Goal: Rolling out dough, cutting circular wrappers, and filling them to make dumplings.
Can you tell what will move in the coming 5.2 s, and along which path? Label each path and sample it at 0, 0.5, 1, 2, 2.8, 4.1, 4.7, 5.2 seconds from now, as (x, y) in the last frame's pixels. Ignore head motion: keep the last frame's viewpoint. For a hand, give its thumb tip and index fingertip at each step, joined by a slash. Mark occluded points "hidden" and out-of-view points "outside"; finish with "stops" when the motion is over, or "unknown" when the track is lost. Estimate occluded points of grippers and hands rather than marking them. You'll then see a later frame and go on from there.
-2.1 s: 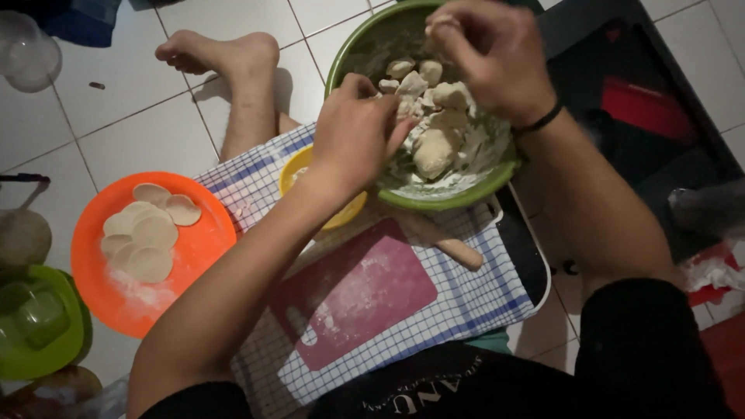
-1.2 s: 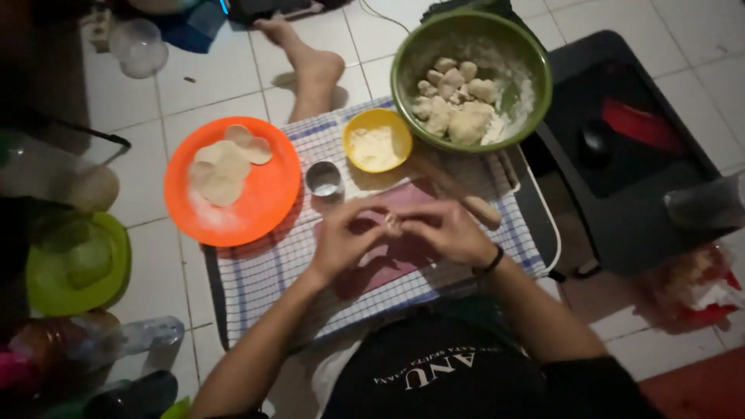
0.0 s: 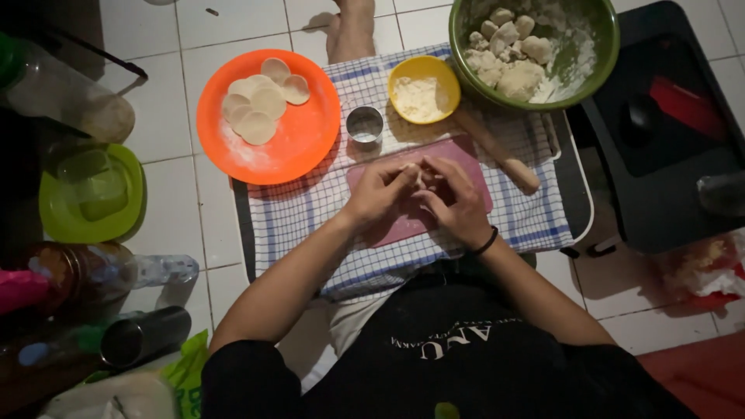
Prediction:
small dough ball: (418, 177) (426, 191) (444, 181) (441, 171) (435, 174) (439, 175) (431, 180) (418, 184)
left hand: (420, 164)/(430, 169) (423, 188)/(422, 149) (419, 165)/(427, 159) (416, 159)/(427, 150) (413, 154)/(427, 151) (412, 154)/(428, 154) (418, 152)/(432, 154) (428, 190)/(430, 173)
right hand: (414, 194)/(424, 158) (421, 200)/(422, 178) (445, 177)/(435, 176) (440, 174)/(437, 155) (424, 180)/(423, 160) (425, 182)/(431, 164) (428, 180)/(423, 180) (419, 189)/(422, 180)

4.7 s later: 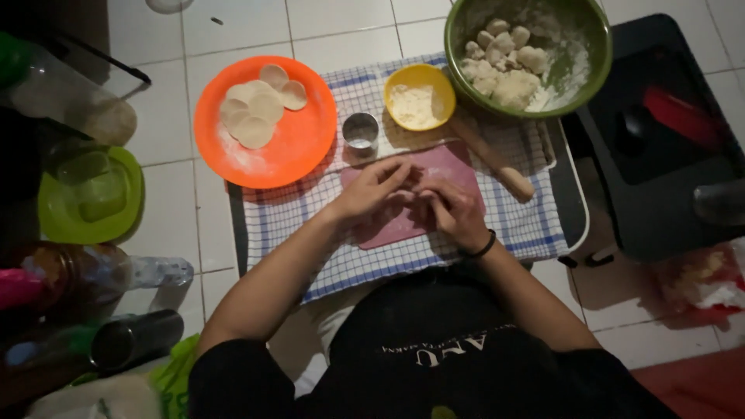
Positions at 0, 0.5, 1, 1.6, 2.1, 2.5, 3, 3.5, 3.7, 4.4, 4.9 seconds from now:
small dough ball: (424, 192) (411, 196) (414, 202) (413, 207) (411, 207) (405, 202) (402, 200) (414, 185) (419, 178) (440, 153) (436, 163)
left hand: (410, 165)/(424, 167) (421, 202)/(423, 186) (411, 203)/(418, 202) (412, 208)/(420, 207) (409, 209)/(420, 206) (406, 203)/(416, 201) (411, 210)/(419, 203) (423, 223)/(424, 212) (420, 211)/(421, 194) (437, 158)/(442, 133) (431, 166)/(432, 141)
right hand: (421, 192)/(416, 192) (412, 201)/(414, 193) (481, 81)/(486, 81) (478, 86)/(471, 78) (481, 87)/(470, 81) (497, 92)/(462, 86) (470, 108)/(475, 103) (492, 78)/(482, 71) (490, 75)/(487, 58) (438, 170)/(439, 150) (437, 180)/(436, 155)

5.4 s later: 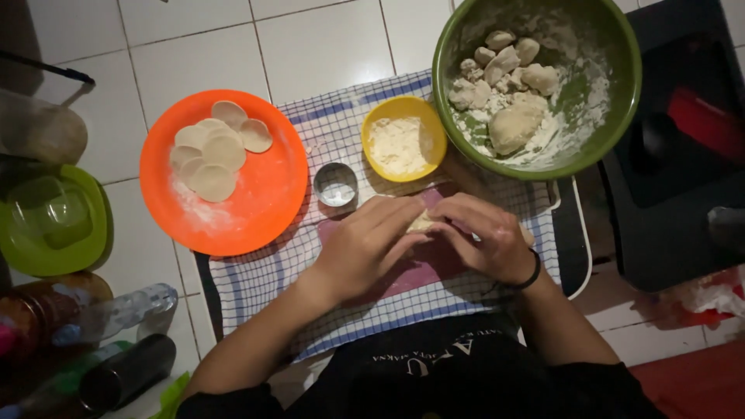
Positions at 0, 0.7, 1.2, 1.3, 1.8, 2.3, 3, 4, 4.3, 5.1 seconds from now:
small dough ball: (424, 222) (433, 225) (445, 210) (458, 201) hidden hidden hidden hidden hidden hidden
rough lump of dough: hidden hidden (416, 213) (416, 212) (412, 196) (420, 199) (521, 109) (483, 140) (466, 136) (466, 136)
left hand: (424, 237)/(426, 202) (426, 231)/(432, 209) (421, 230)/(433, 214) (415, 226)/(424, 211) (409, 214)/(411, 190) (418, 213)/(419, 184) (518, 125)/(533, 110) (476, 151)/(468, 152) (389, 219)/(361, 228) (384, 272)/(389, 266)
right hand: (432, 224)/(431, 213) (436, 207)/(435, 204) (446, 203)/(444, 199) (459, 195)/(456, 193) (422, 246)/(403, 249) (403, 255)/(394, 252) (402, 270)/(393, 260) (402, 263)/(405, 255) (402, 260)/(397, 255) (397, 255)/(395, 236)

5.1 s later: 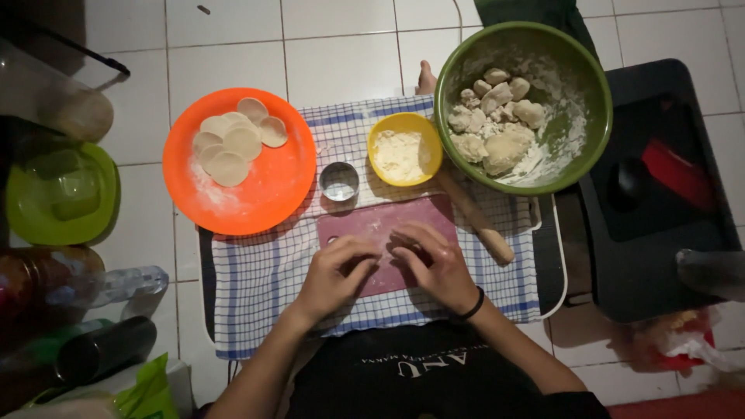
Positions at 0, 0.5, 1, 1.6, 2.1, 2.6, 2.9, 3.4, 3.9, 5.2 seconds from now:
small dough ball: hidden (400, 240) (398, 239) (400, 232) (387, 241) (380, 243) (382, 240) (388, 237) (387, 236) (395, 238)
left hand: (377, 262)/(382, 256) (378, 255)/(377, 260) (384, 270)/(383, 265) (370, 247)/(374, 236) (374, 249)/(376, 223) (379, 247)/(382, 231) (382, 247)/(383, 233) (378, 238)/(383, 226) (377, 246)/(380, 230) (380, 238)/(387, 219)
right hand: (390, 248)/(390, 229) (396, 247)/(394, 234) (393, 246)/(393, 234) (388, 243)/(392, 228) (385, 243)/(388, 218) (384, 250)/(376, 223) (381, 247)/(380, 219) (386, 245)/(388, 211) (383, 240)/(390, 203) (397, 241)/(399, 204)

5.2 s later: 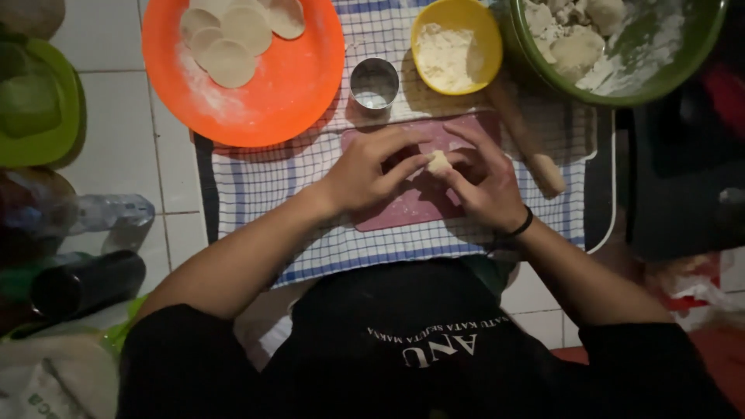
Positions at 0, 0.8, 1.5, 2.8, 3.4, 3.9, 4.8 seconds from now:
small dough ball: (438, 163) (438, 159) (425, 164) (431, 151) (431, 140) stops
left hand: (423, 160)/(432, 139) (414, 163)/(424, 143) (417, 176)/(424, 149) (427, 156)/(432, 145) (431, 153)/(434, 133) (423, 153)/(430, 136) (433, 162)/(435, 135)
right hand: (436, 169)/(445, 124) (438, 168)/(456, 115) (426, 166)/(429, 150) (430, 156)/(431, 114) (433, 145)/(432, 135) (422, 148)/(424, 129) (431, 144)/(426, 133)

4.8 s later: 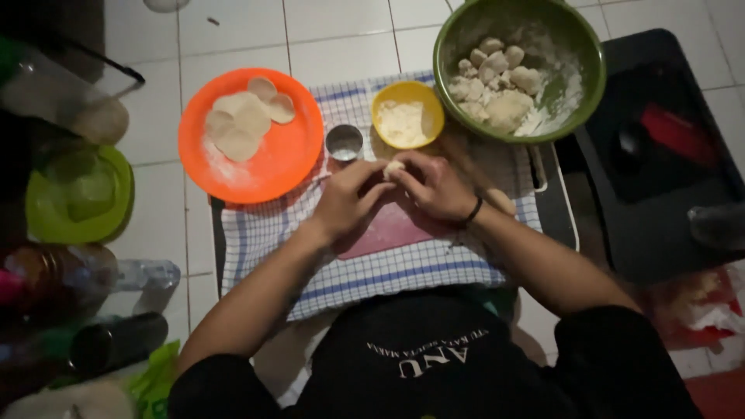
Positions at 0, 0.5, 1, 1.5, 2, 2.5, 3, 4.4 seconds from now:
small dough ball: (393, 170) (396, 166) (393, 171) (390, 176) (380, 170) (384, 182) (385, 188) (385, 198)
orange plate with round wrappers: (250, 136) (250, 136) (250, 136) (250, 136) (250, 136) (250, 136) (250, 136) (251, 91)
left hand: (395, 188)/(393, 166) (388, 187)/(389, 165) (389, 182)/(391, 165) (327, 192)/(322, 170) (316, 175)/(304, 146) (320, 183)/(321, 162) (324, 174)/(309, 152) (192, 129)/(192, 123)
right hand: (394, 175)/(391, 168) (393, 174)/(393, 162) (388, 182)/(387, 174) (387, 178)/(390, 170) (377, 179)/(382, 168) (382, 192)/(386, 178) (381, 194)/(387, 182) (330, 112)/(339, 95)

